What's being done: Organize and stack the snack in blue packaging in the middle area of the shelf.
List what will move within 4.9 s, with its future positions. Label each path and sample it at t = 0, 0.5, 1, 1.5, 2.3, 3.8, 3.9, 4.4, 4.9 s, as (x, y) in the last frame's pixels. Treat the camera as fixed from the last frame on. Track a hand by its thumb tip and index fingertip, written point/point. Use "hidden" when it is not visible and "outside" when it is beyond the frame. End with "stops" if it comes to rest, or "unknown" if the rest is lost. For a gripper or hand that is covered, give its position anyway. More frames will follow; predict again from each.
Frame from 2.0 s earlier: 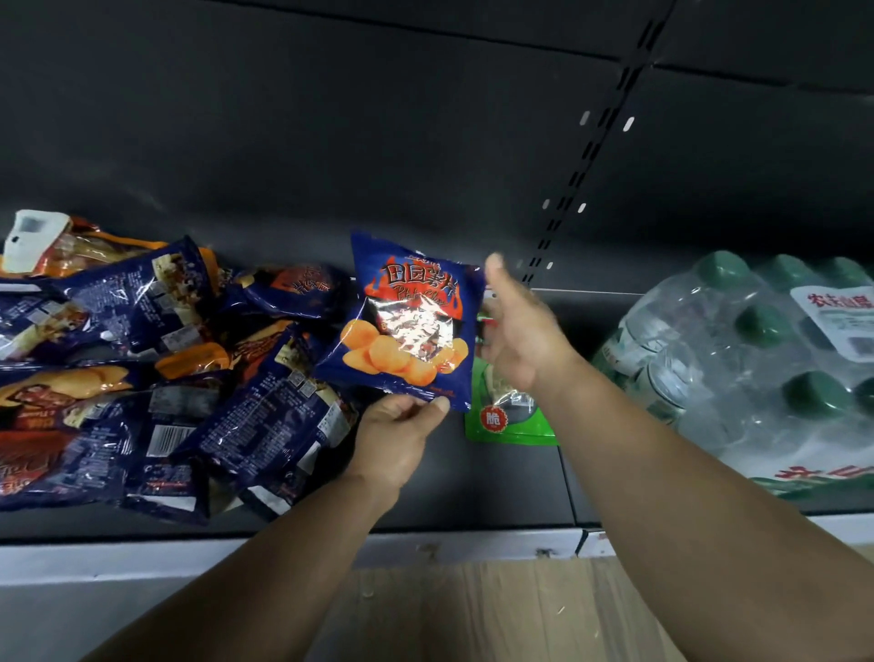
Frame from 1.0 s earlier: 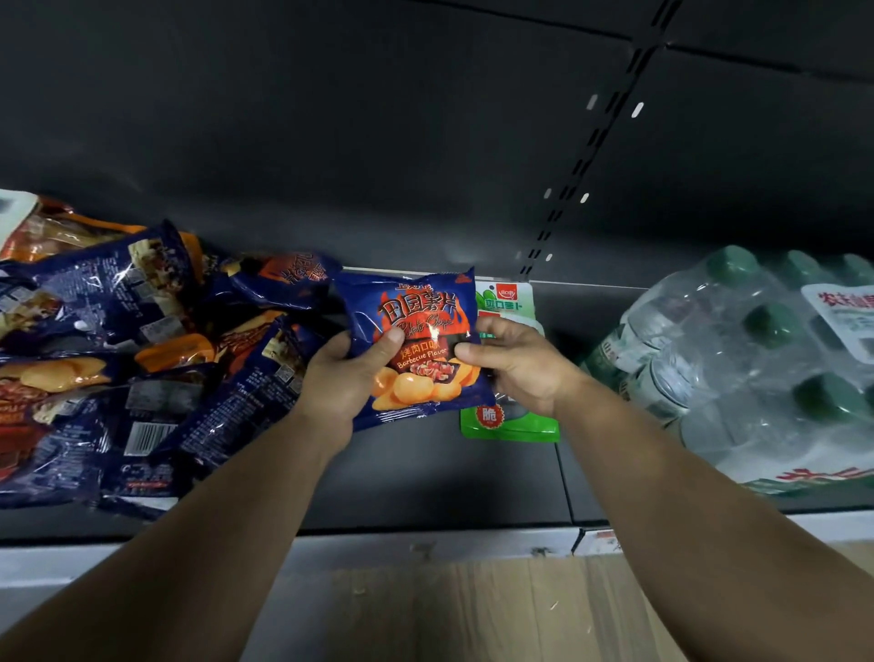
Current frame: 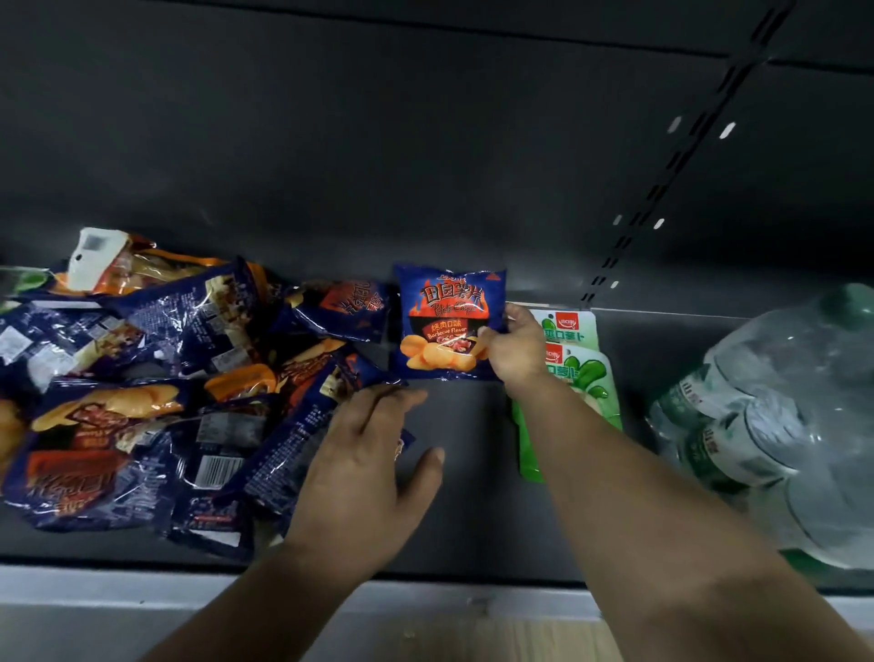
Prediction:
blue chip bag: (448, 322) (440, 333) (431, 329) (453, 334) stops
blue chip bag: (298, 444) (350, 448) (337, 449) (439, 387) (459, 340) (472, 392) (459, 374) (469, 367) (414, 369)
left hand: (440, 447)/(424, 397) (355, 414)/(322, 361) (317, 412)/(295, 375) (391, 354)/(386, 319) (386, 332)/(346, 344) (457, 393)/(450, 387) (447, 377)/(433, 377) (393, 340)/(395, 356) (402, 368)/(384, 356)
right hand: (479, 330)/(485, 310) (486, 343)/(500, 325) (487, 339)/(510, 318) (472, 300)/(471, 325) (470, 361)/(494, 327) (499, 349)/(500, 360) (510, 340)/(501, 355) (480, 380)/(481, 362) (502, 367)/(471, 380)

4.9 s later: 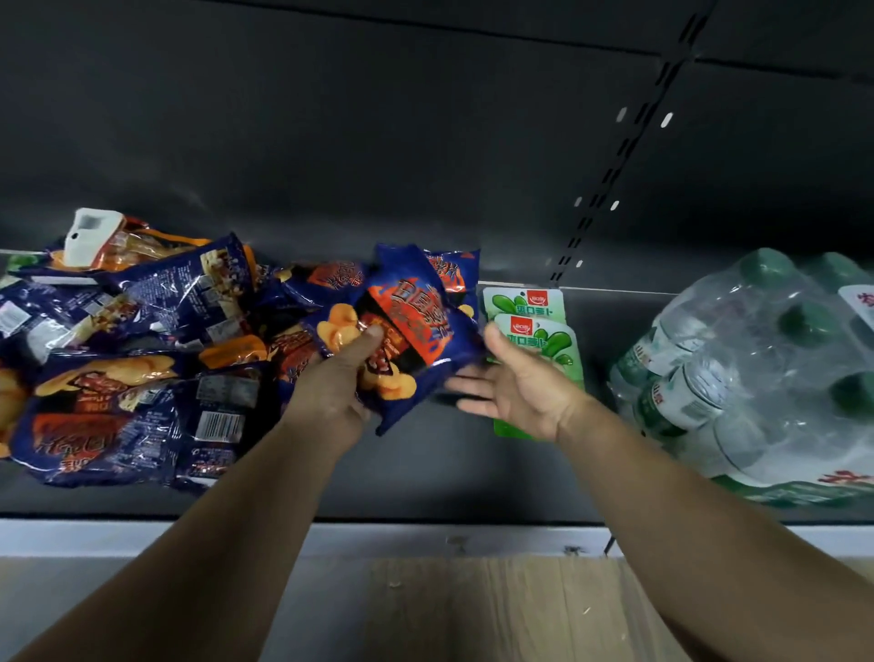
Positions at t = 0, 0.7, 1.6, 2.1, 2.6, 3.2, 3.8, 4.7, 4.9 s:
blue chip bag: (396, 336) (446, 381) (415, 322) (419, 325) (416, 336) (414, 308) stops
blue chip bag: (314, 284) (314, 284) (314, 284) (310, 282) (292, 264) (422, 290) (417, 345) (425, 388) (425, 392)
left hand: (384, 332)/(368, 323) (420, 393)/(419, 385) (349, 359)/(333, 338) (339, 306)/(322, 297) (327, 298)/(300, 269) (491, 398)/(485, 336) (419, 339)/(397, 337) (406, 383)/(390, 355) (406, 388)/(394, 366)
right hand: (472, 323)/(447, 343) (459, 395)/(465, 374) (433, 336)/(457, 329) (438, 339)/(465, 333) (455, 333)/(493, 331) (445, 316)/(446, 304) (461, 316)/(457, 317) (428, 416)/(451, 382) (421, 423)/(449, 389)

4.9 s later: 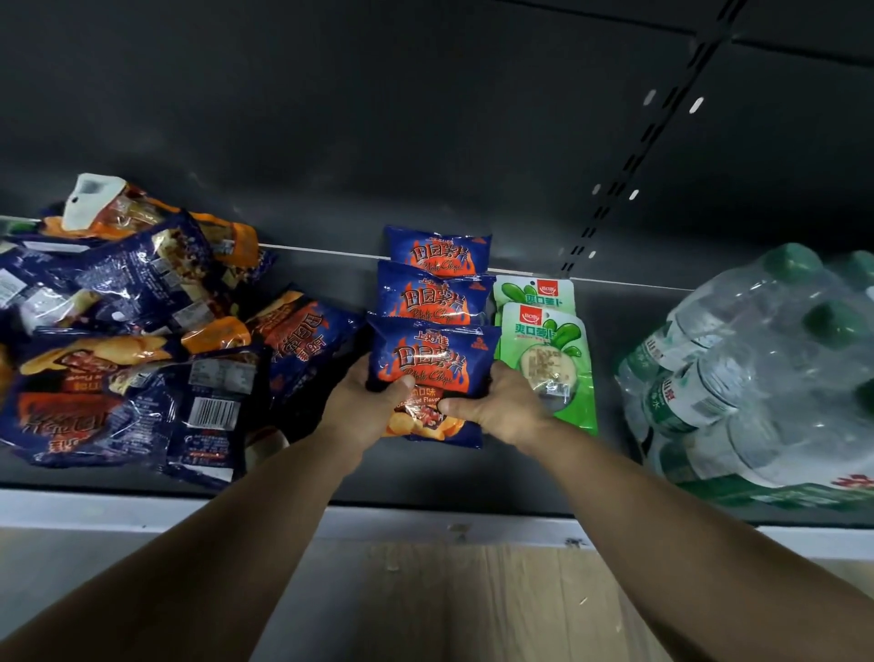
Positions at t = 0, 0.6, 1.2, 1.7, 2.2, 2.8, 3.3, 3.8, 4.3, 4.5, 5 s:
blue chip bag: (432, 378) (424, 379) (433, 365) (429, 370) (429, 367) (418, 372) (431, 344) stops
blue chip bag: (300, 337) (300, 337) (300, 337) (293, 320) (297, 316) (304, 310) (191, 232) (154, 298) (270, 303) (275, 311) (369, 424)
left hand: (413, 373)/(400, 351) (389, 366)/(381, 366) (385, 354)/(368, 351) (326, 357)/(316, 320) (277, 361)/(260, 302) (284, 342)/(285, 291) (168, 198)/(173, 201) (181, 186)/(196, 209) (285, 240)/(303, 289) (305, 264)/(317, 294) (389, 422)/(382, 388)
right hand: (426, 409)/(455, 377) (437, 389)/(466, 371) (443, 365)/(478, 354) (445, 359)/(484, 345) (452, 358)/(497, 340) (421, 346)/(455, 307) (323, 274)/(391, 220) (269, 297)/(335, 237) (357, 272)/(325, 277) (375, 292)/(349, 295) (430, 373)/(431, 388)

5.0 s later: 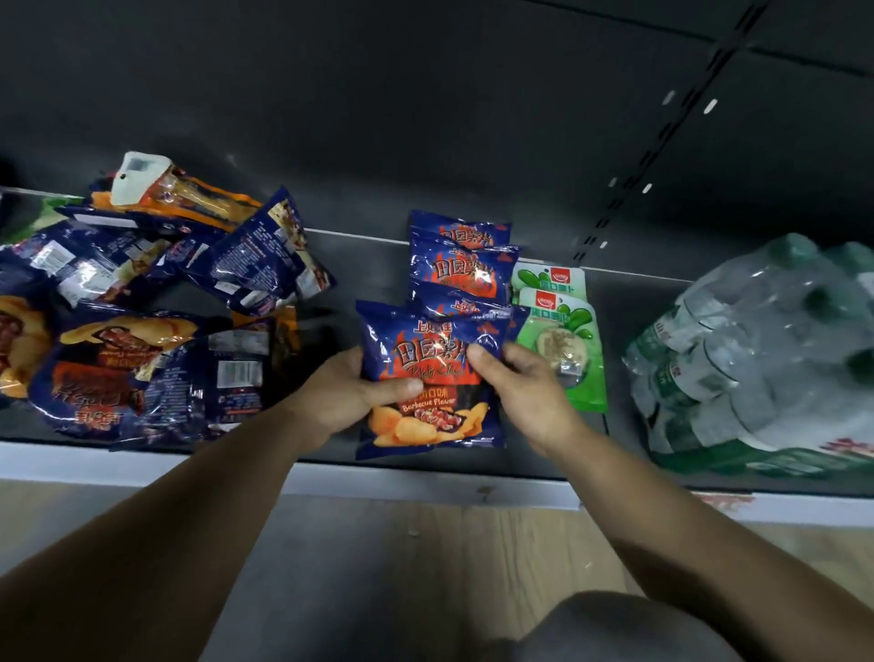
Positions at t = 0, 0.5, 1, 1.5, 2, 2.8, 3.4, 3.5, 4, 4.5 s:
blue chip bag: (433, 378) (452, 408) (452, 407) (451, 409) (449, 412) (390, 407) stops
blue chip bag: (262, 255) (262, 255) (262, 255) (262, 255) (262, 255) (266, 260) (276, 253) (280, 258) (291, 222) (331, 283)
orange snack pouch with white tab: (283, 341) (283, 341) (283, 341) (283, 341) (283, 341) (283, 341) (240, 362) (224, 368) (204, 378) (204, 378)
blue chip bag: (205, 382) (205, 382) (205, 382) (205, 382) (205, 382) (141, 391) (98, 380) (81, 382) stops
left hand: (430, 388)/(420, 359) (430, 406)/(417, 375) (433, 403)/(414, 378) (428, 384)/(413, 374) (421, 347)/(387, 347) (302, 379)/(289, 327) (257, 394)/(284, 353) (239, 384)/(270, 348) (221, 258)/(205, 248) (237, 213)/(271, 251)
right hand: (464, 347)/(462, 362) (481, 383)/(483, 382) (485, 377)/(486, 380) (485, 379)/(489, 383) (497, 341)/(521, 350) (260, 298)/(292, 271) (235, 292)/(250, 213) (240, 307)/(255, 226) (219, 222)/(269, 173) (329, 251)/(299, 252)

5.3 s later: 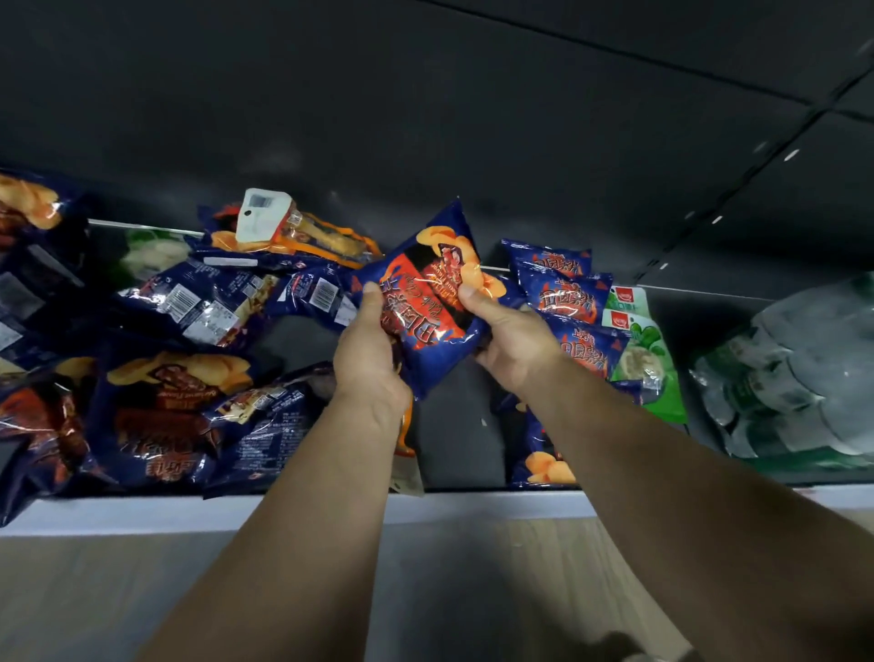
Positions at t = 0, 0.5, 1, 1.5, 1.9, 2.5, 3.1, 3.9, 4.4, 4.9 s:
blue chip bag: (432, 296) (454, 277) (412, 275) (394, 291) (415, 289) (430, 307) (446, 264) (442, 279) stops
orange snack pouch with white tab: (406, 444) (406, 444) (406, 444) (406, 444) (406, 444) (406, 444) (402, 358) (381, 357) stops
left hand: (381, 272)/(400, 299) (411, 286)/(422, 296) (435, 304)/(418, 307) (392, 311)/(380, 302) (423, 297)/(399, 296) (434, 322)/(396, 307) (457, 424)/(438, 378) (431, 429)/(419, 394) (432, 420)/(418, 381) (436, 426)/(418, 383)
right hand: (453, 294)/(459, 287) (473, 281)/(467, 284) (425, 279)/(408, 298) (430, 251)/(460, 227) (437, 275)/(440, 274) (452, 300)/(463, 306) (481, 255)/(490, 255) (479, 271)/(493, 274) (457, 268)/(495, 254) (426, 326)/(410, 297)

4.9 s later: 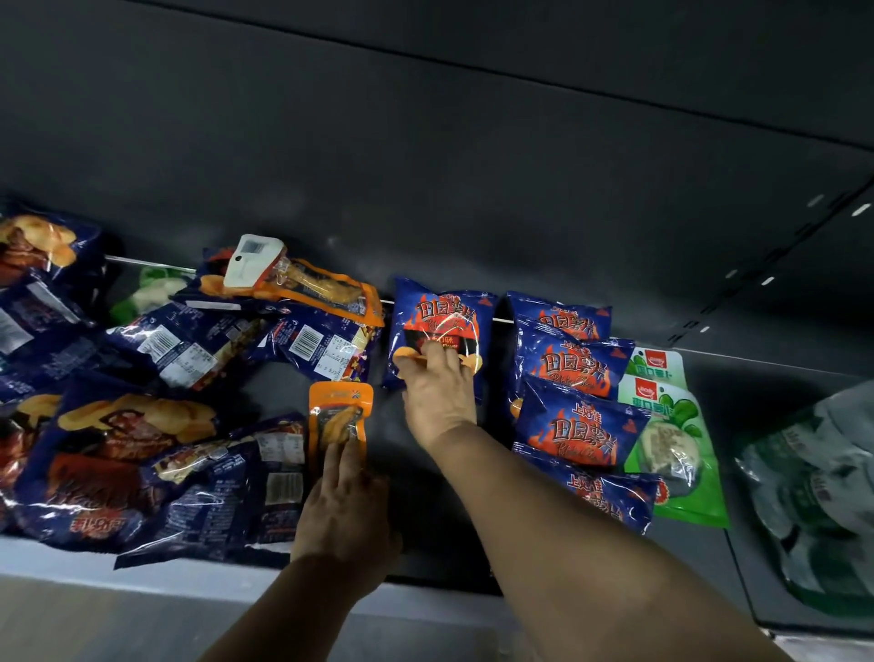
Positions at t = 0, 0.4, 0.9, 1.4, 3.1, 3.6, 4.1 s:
orange snack pouch with white tab: (339, 423) (338, 422) (340, 417) (341, 418) (231, 522) (177, 488) (117, 450)
blue chip bag: (317, 345) (317, 345) (317, 345) (317, 345) (261, 384) (244, 353) (293, 355)
left hand: (403, 500)/(394, 446) (399, 498)/(391, 456) (394, 491)/(358, 422) (387, 477)/(367, 417) (176, 384)/(205, 325) (151, 339)/(198, 337) (211, 344)/(266, 361)
right hand: (411, 382)/(399, 349) (419, 380)/(409, 336) (341, 423)/(359, 444) (360, 416)/(372, 447) (231, 397)/(211, 388) unknown

